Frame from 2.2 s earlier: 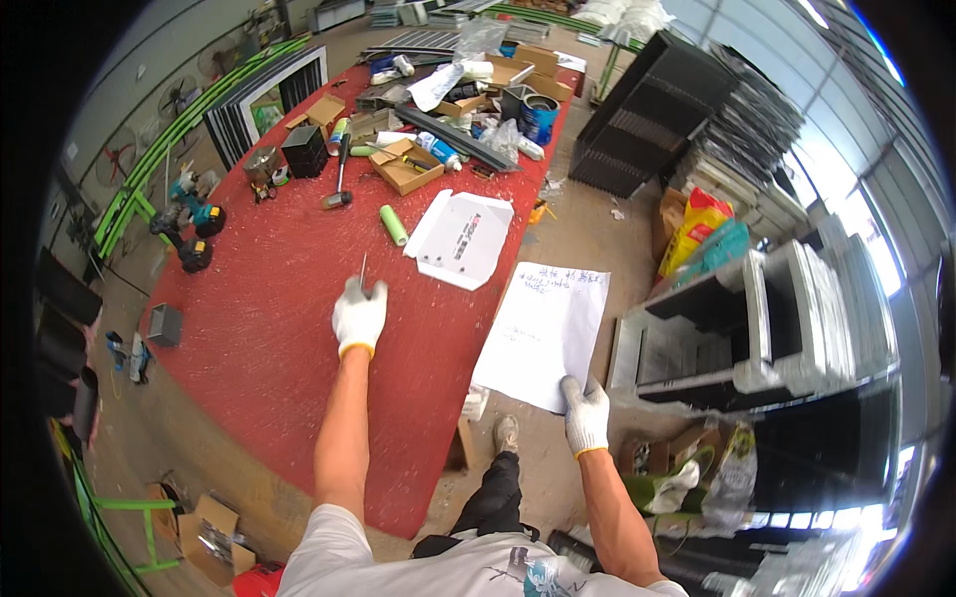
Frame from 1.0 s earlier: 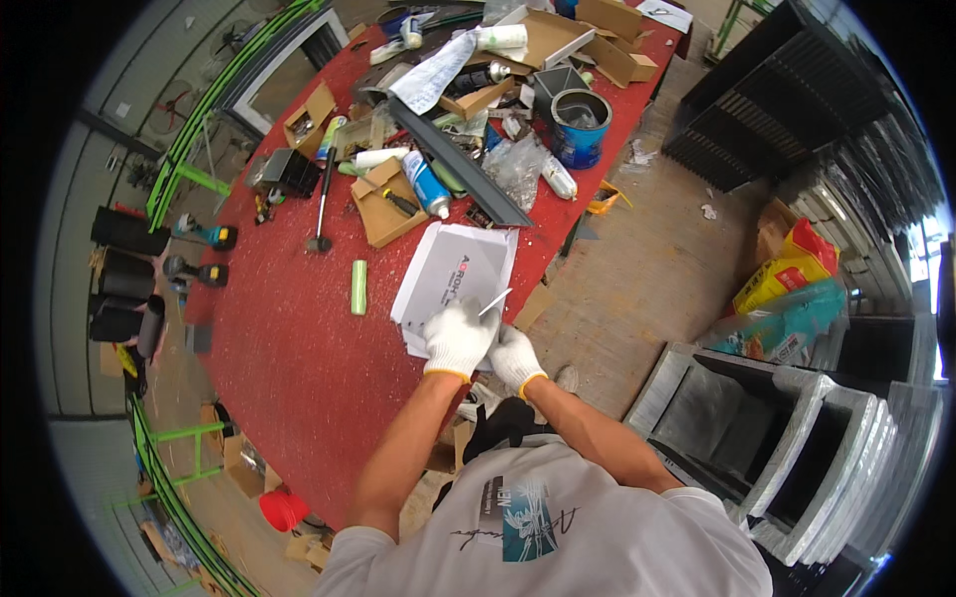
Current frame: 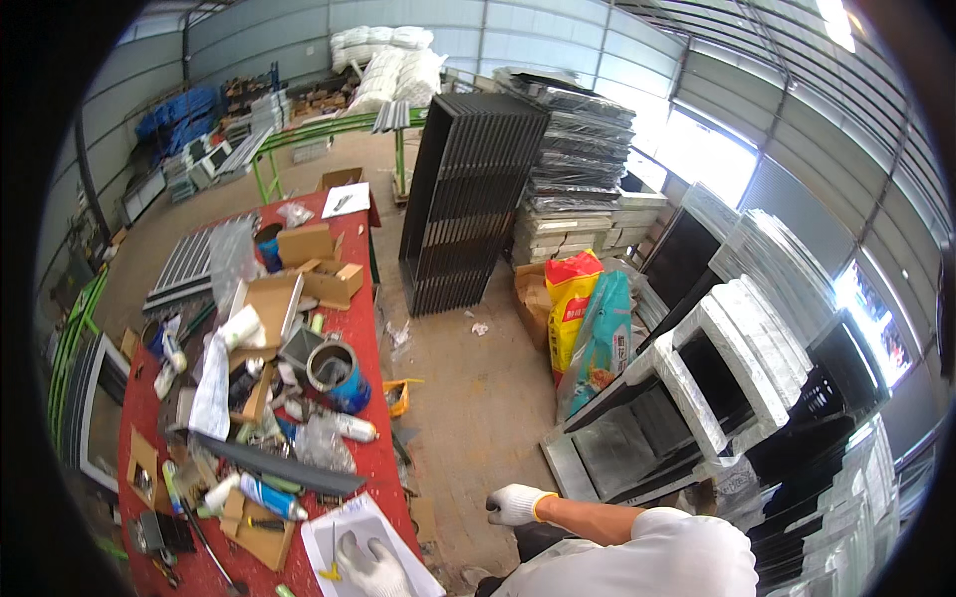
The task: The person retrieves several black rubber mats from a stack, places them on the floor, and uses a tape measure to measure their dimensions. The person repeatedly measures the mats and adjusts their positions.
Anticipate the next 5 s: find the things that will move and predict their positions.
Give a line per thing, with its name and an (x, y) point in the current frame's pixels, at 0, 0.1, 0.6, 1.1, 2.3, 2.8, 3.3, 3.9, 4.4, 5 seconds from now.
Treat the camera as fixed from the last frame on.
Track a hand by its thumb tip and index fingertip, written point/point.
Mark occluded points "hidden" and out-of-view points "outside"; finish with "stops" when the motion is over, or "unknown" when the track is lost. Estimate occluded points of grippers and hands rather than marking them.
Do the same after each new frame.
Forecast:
left hand: (337, 553)/(340, 532) (376, 524)/(362, 514) (457, 333)/(446, 319) (446, 232)/(440, 225) (486, 122)/(482, 110) (487, 123)/(484, 114) (479, 125)/(479, 118) (489, 72)/(483, 82) (493, 75)/(491, 82) (491, 79)/(482, 86)
right hand: (492, 519)/(493, 508) (489, 499)/(491, 489) (526, 339)/(526, 338) (553, 192)/(554, 188) (514, 91)/(517, 89) (497, 85)/(504, 85) (582, 80)/(591, 86) (605, 105)/(603, 106) (596, 90)/(595, 92) (602, 102)/(598, 103)

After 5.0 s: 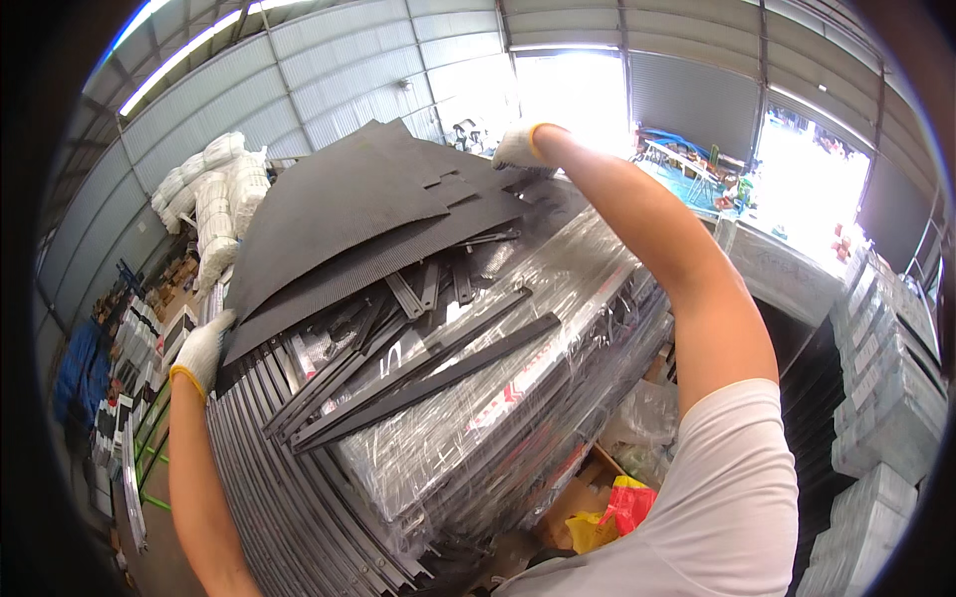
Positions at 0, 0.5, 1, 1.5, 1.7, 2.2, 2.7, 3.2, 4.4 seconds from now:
stack of black mats: (358, 216) (345, 224) (345, 222) (321, 203) (329, 218) (342, 223) (341, 225) (326, 184) (544, 480)
left hand: (226, 311)/(232, 326) (222, 310)/(233, 320) (230, 297)/(242, 310) (210, 273)/(224, 290) (224, 295)/(236, 304) (231, 294)/(246, 302) (217, 282)/(234, 287) (179, 278)/(190, 300) outside
right hand: (513, 158)/(501, 163) (448, 186)/(462, 176) (427, 188)/(442, 179) (415, 116)/(427, 128) (426, 151)/(438, 158) (432, 174)/(445, 174) (423, 181)/(442, 180) (455, 94)/(455, 103) (849, 466)/(830, 440)

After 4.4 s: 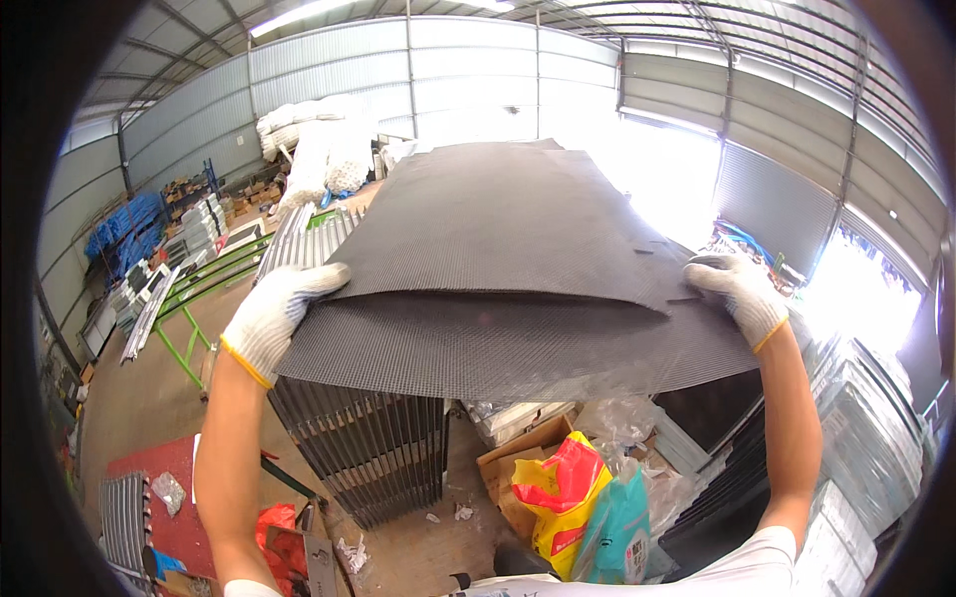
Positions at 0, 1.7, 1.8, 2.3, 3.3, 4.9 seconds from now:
stack of black mats: (508, 254) (560, 405) (560, 413) (514, 587) outside hidden
left hand: (331, 263)/(350, 275) (457, 479)/(437, 437) (468, 509)/(448, 462) outside outside unknown
right hand: (694, 273)/(689, 278) (702, 433)/(701, 406) (709, 458)/(706, 430) outside outside unknown

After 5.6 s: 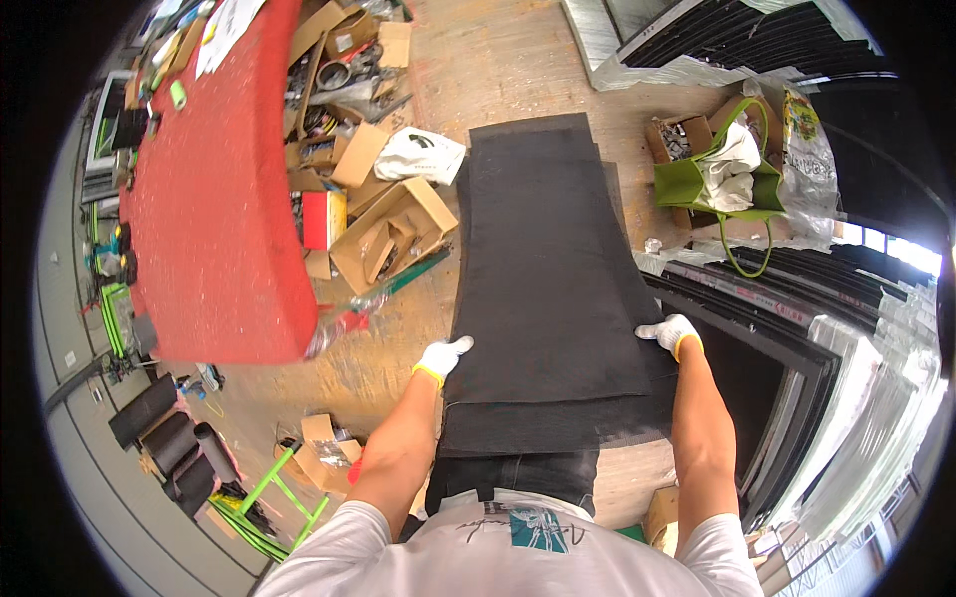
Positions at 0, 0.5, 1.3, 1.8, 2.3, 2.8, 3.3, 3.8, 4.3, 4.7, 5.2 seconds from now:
stack of black mats: (545, 284) (523, 340) (431, 378) (379, 378) (358, 366) (398, 343) stops
left hand: (470, 339)/(458, 347) (435, 389)/(431, 391) (349, 376)/(344, 360) (311, 374)/(309, 357) (296, 357)/(294, 339) (284, 310)/(285, 292) (269, 408)/(275, 420) (265, 375)/(272, 373) (259, 378)/(265, 372) (254, 370)/(256, 362) (245, 364)/(249, 356)
right hand: (636, 333)/(656, 329) (585, 413)/(611, 407) (437, 466)/(451, 472) (369, 460)/(381, 464) (337, 434)/(348, 441) (355, 423)/(363, 427) (317, 419)/(316, 408) (276, 517)/(284, 511) (261, 525)/(264, 517) (269, 404)/(274, 401) (317, 375)/(316, 374)

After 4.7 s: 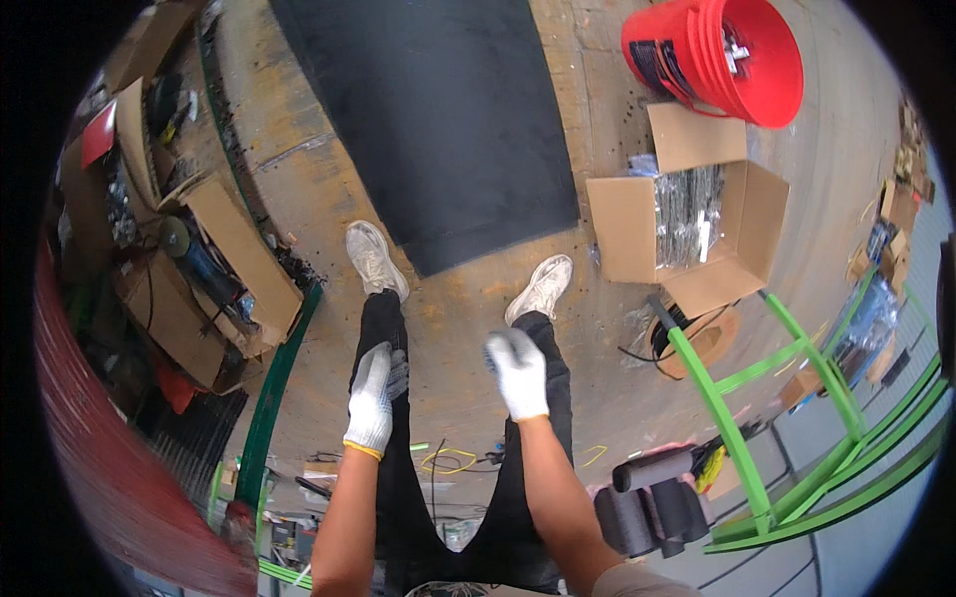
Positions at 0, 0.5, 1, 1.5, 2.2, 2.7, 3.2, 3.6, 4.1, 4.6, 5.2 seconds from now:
single black mat: hidden (424, 120) (551, 375) outside (621, 401) stops
left hand: (378, 351)/(387, 344) (361, 372)/(359, 358) (345, 379)/(349, 367) (294, 390)/(302, 395) (338, 460)/(338, 446) (355, 483)/(342, 461) (365, 480)/(356, 459) (359, 523)/(350, 487) (338, 490)/(336, 468) outside/(397, 591) (316, 562)/(318, 543)
right hand: (495, 337)/(498, 324) (477, 209)/(480, 215) (542, 467)/(563, 449) outside (615, 534)/(619, 528) (478, 452)/(479, 431) (497, 375)/(501, 373) (630, 293)/(624, 296) (613, 414)/(598, 412) (607, 385)/(591, 388) (339, 465)/(342, 439)

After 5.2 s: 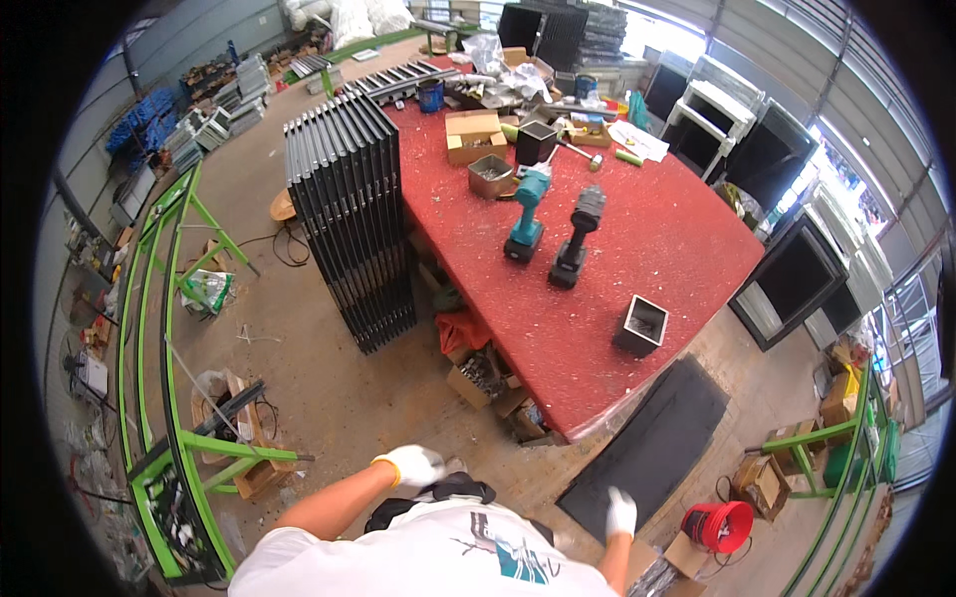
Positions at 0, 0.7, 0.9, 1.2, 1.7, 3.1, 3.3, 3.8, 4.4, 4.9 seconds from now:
tape measure: hidden (512, 152) (520, 167) (530, 184) (422, 148) outside (624, 572) (630, 529) (641, 533) (633, 535)
left hand: (443, 476)/(438, 475) (387, 373)/(388, 380) (355, 340)/(354, 349) (333, 318)/(331, 330) (356, 284)/(362, 291) (584, 483)/(576, 481) (583, 472)/(590, 471) (588, 468)/(596, 468) (591, 466)/(601, 464) (585, 476)/(578, 470)
right hand: (612, 489)/(610, 488) (467, 203)/(479, 203) (522, 165)/(529, 171) (531, 187)/(543, 192) (401, 166)/(417, 177) outside (619, 572)/(617, 575) (626, 528)/(625, 531) (634, 532)/(638, 532) (628, 532)/(632, 538)

